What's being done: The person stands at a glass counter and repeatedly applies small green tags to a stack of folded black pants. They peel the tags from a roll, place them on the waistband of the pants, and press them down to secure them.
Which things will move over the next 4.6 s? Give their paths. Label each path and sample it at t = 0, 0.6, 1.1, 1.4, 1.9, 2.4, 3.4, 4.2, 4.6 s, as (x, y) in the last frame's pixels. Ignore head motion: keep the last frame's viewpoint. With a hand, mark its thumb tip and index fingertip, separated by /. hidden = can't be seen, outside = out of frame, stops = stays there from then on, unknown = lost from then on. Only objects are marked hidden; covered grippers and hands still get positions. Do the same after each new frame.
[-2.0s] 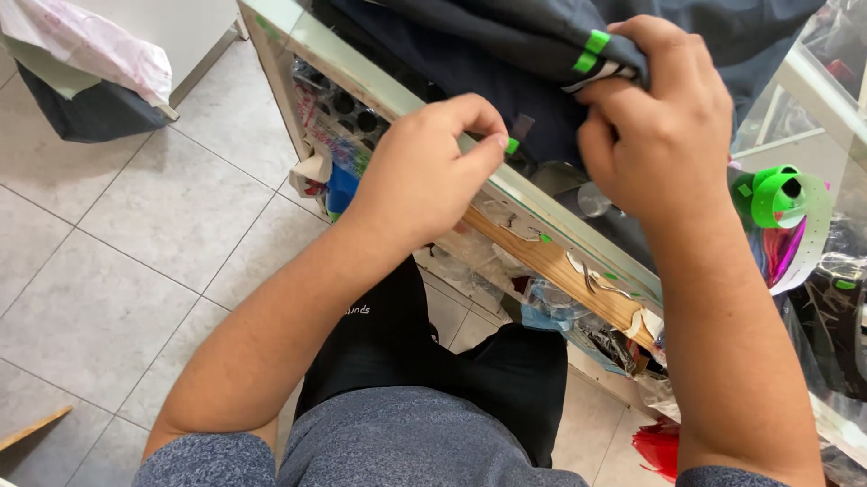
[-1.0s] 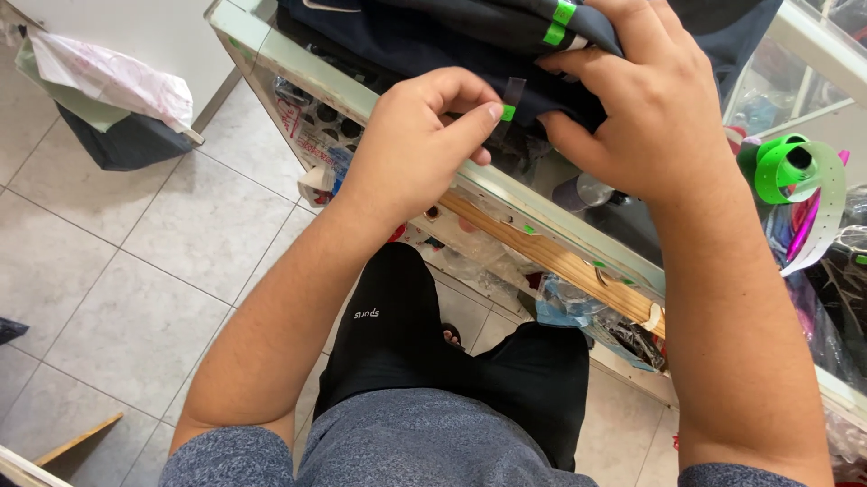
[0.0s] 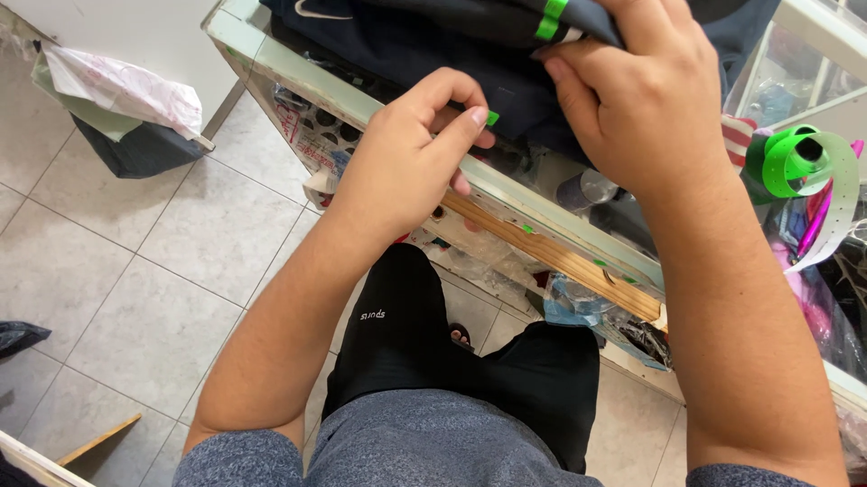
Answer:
small green tag with clear tape: (492, 118) (493, 117) (494, 128) (481, 117) (491, 135) (465, 142) (481, 153) (506, 172) (502, 192)
stack of folded dark pants: (528, 27) (530, 23) (512, 25) (510, 24) (513, 26) (515, 21) outside outside outside
left hand: (481, 112)/(485, 127) (478, 113)/(486, 120) (479, 118)/(485, 131) (467, 110)/(471, 123) (477, 128)/(483, 151) (452, 137)/(454, 150) (486, 143)/(488, 139) (489, 165)/(494, 170) (502, 181)/(505, 181)
right hand: (556, 52)/(564, 53) (544, 71)/(559, 43) (527, 126)/(554, 58) (528, 126)/(551, 60) (521, 108)/(549, 62) (581, 81)/(545, 65) (614, 154)/(616, 163) (730, 103)/(755, 84) (852, 7)/(725, 3)

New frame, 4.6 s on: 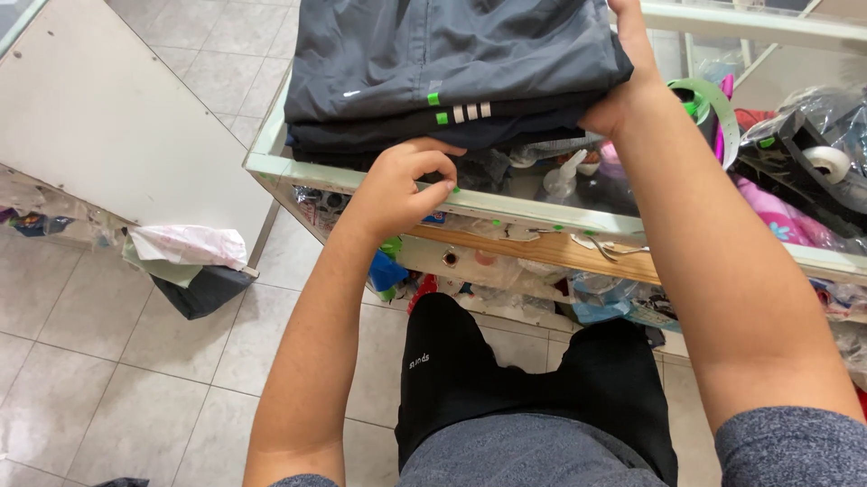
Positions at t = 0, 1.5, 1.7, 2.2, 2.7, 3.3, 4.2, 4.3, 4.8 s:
small green tag with clear tape: (455, 189) (443, 168) (442, 172) (440, 159) (453, 154) (453, 147) (452, 137) (455, 136) (461, 131)
left hand: (452, 182)/(454, 181) (434, 162)/(438, 167) (435, 168)/(437, 170) (433, 156)/(437, 160) (447, 150)/(449, 155) (440, 155)/(443, 157) (443, 138)/(445, 147) (444, 135)/(448, 146) (452, 129)/(455, 139)
right hand: (604, 10)/(546, 34) (480, 108)/(473, 43) (473, 126)/(457, 75) (483, 92)/(475, 98) (488, 86)/(475, 100) (476, 95)/(459, 105) (469, 117)/(471, 104) (470, 121)/(471, 99) (475, 118)/(475, 99)

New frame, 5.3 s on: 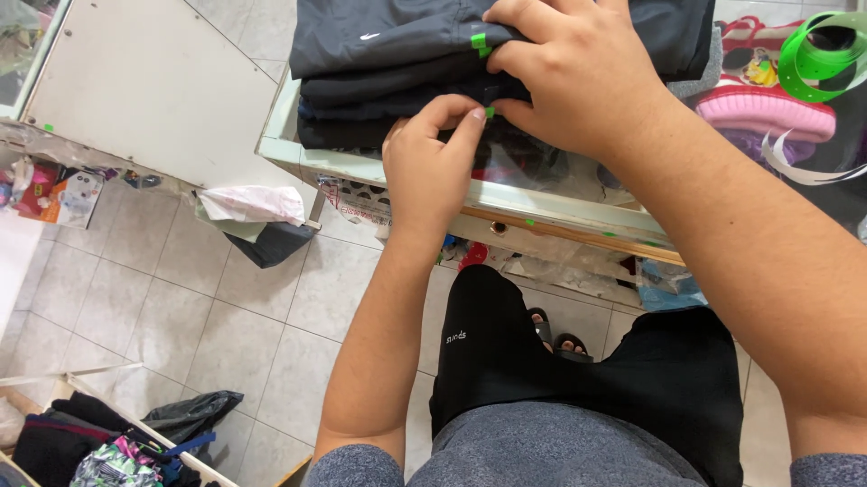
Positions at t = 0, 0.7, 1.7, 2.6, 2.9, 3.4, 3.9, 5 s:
small green tag with clear tape: (489, 112) (481, 113) (478, 120) (477, 115) (477, 113) (478, 117) (476, 115) (469, 89)
left hand: (476, 113)/(482, 118) (465, 114)/(474, 124) (468, 119)/(471, 136) (466, 115)/(473, 124) (464, 114)/(472, 126) (467, 117)/(473, 134) (465, 123)/(471, 141) (447, 85)/(451, 85)
right hand: (506, 100)/(502, 69) (510, 92)/(506, 70) (482, 100)/(518, 73) (483, 80)/(515, 70) (476, 99)/(518, 73) (481, 102)/(518, 68) (479, 102)/(518, 67) (492, 99)/(505, 70)

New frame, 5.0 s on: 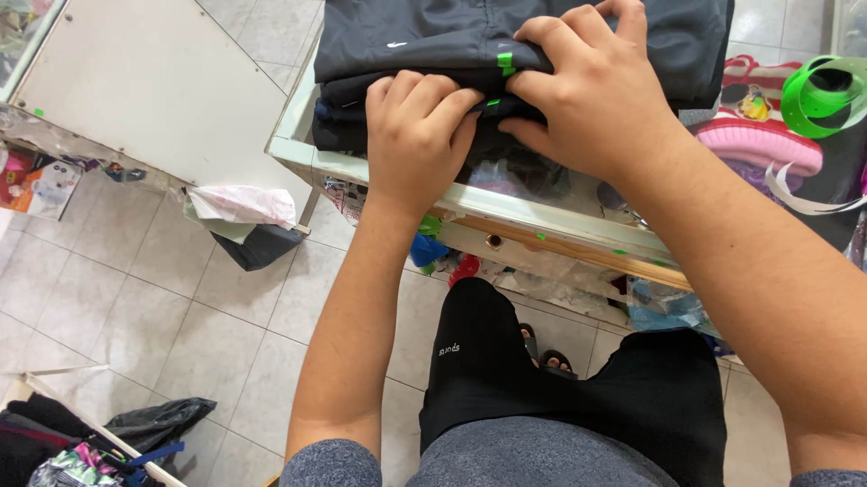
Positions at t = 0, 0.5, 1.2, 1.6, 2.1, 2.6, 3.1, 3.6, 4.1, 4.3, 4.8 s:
left hand: (472, 98)/(476, 98) (496, 95)/(490, 90) (470, 95)/(490, 95) (466, 94)/(486, 98) (477, 93)/(484, 100) (469, 94)/(486, 100) (478, 89)/(486, 81) (472, 93)/(485, 96) stops
right hand: (510, 115)/(525, 88) (508, 90)/(522, 85) (499, 89)/(512, 94) (507, 88)/(515, 88) (507, 88)/(510, 85) (507, 87)/(509, 85) (508, 89)/(509, 89) (503, 99)/(503, 89) (497, 93)/(512, 97) (500, 89)/(510, 91) (506, 89)/(509, 89)

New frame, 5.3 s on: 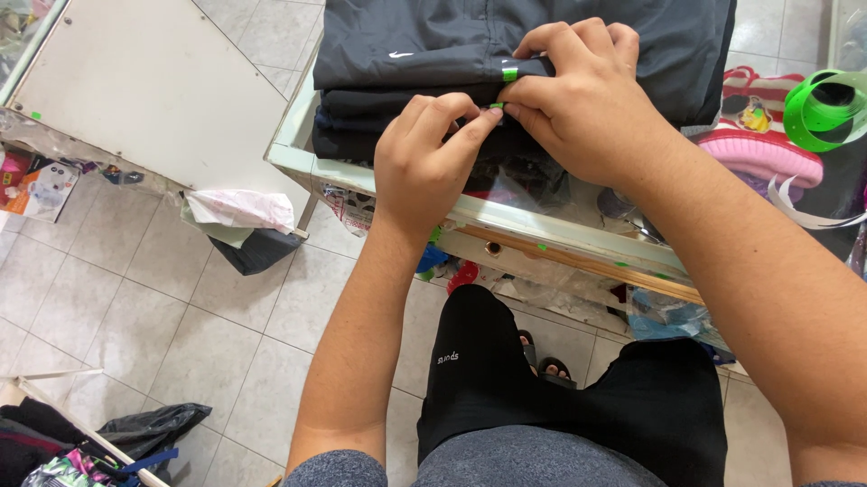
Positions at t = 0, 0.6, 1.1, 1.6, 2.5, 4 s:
left hand: (480, 107)/(491, 112) (477, 105)/(493, 103) (484, 109)/(491, 124) (501, 113)/(486, 98) (489, 111)/(491, 115) (497, 102)/(480, 122)

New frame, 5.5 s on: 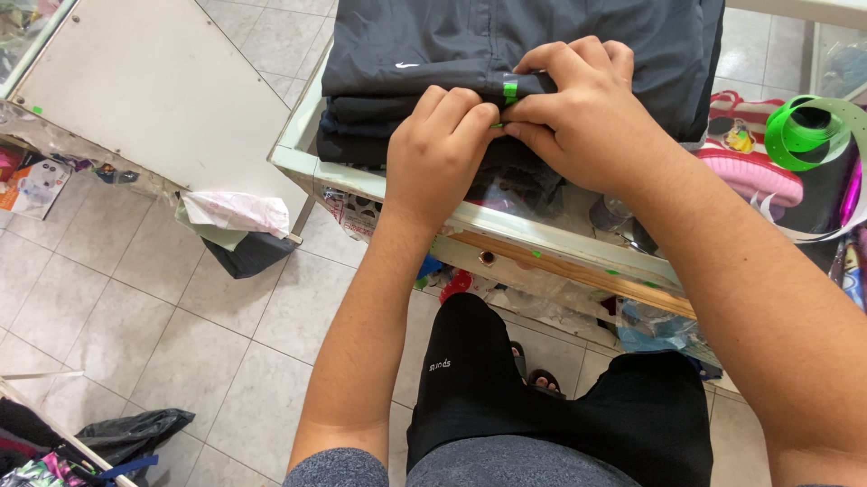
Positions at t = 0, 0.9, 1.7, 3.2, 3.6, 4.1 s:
small green tag with clear tape: (497, 126) (489, 145) stops
roll of green tags: (805, 133) (805, 133) (805, 133) (840, 147) (841, 148) (833, 145)
left hand: (502, 111)/(487, 118) (429, 151)/(438, 146) (596, 214)/(616, 204) outside outside outside
right hand: (506, 126)/(515, 121) (542, 153)/(538, 137) outside outside outside (848, 252)/(857, 256)

